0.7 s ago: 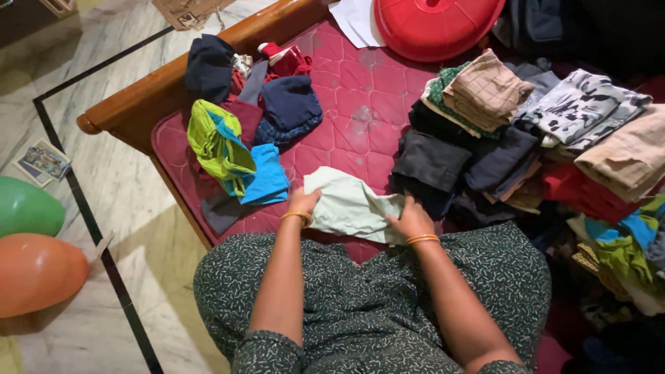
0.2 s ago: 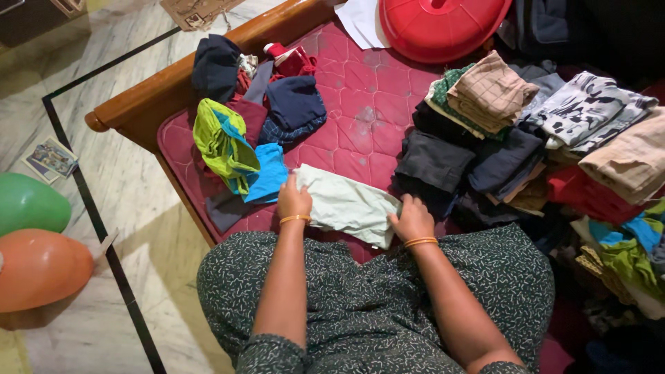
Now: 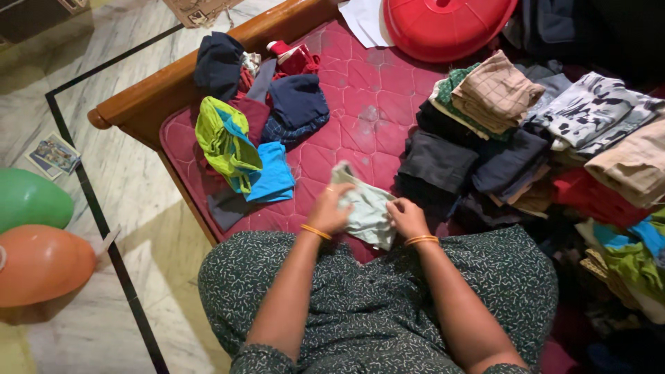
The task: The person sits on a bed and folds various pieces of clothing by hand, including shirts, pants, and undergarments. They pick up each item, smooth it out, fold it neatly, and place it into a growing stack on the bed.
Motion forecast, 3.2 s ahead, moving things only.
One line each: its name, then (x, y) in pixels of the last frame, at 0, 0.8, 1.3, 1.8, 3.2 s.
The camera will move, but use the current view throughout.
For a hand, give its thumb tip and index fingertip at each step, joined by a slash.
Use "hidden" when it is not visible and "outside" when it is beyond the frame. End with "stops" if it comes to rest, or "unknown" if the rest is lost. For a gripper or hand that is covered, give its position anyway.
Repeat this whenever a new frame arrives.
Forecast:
pale mint-green garment: (366, 208) (347, 202) (360, 211) (357, 203) (371, 229)
left hand: (354, 206)/(353, 189) (304, 195)/(291, 195) (306, 183)/(310, 188) (331, 193)/(321, 180) (365, 228)/(370, 211)
right hand: (386, 203)/(387, 206) (343, 221)/(337, 213) (331, 212)/(340, 209) (346, 210)/(358, 208) (376, 238)/(377, 209)

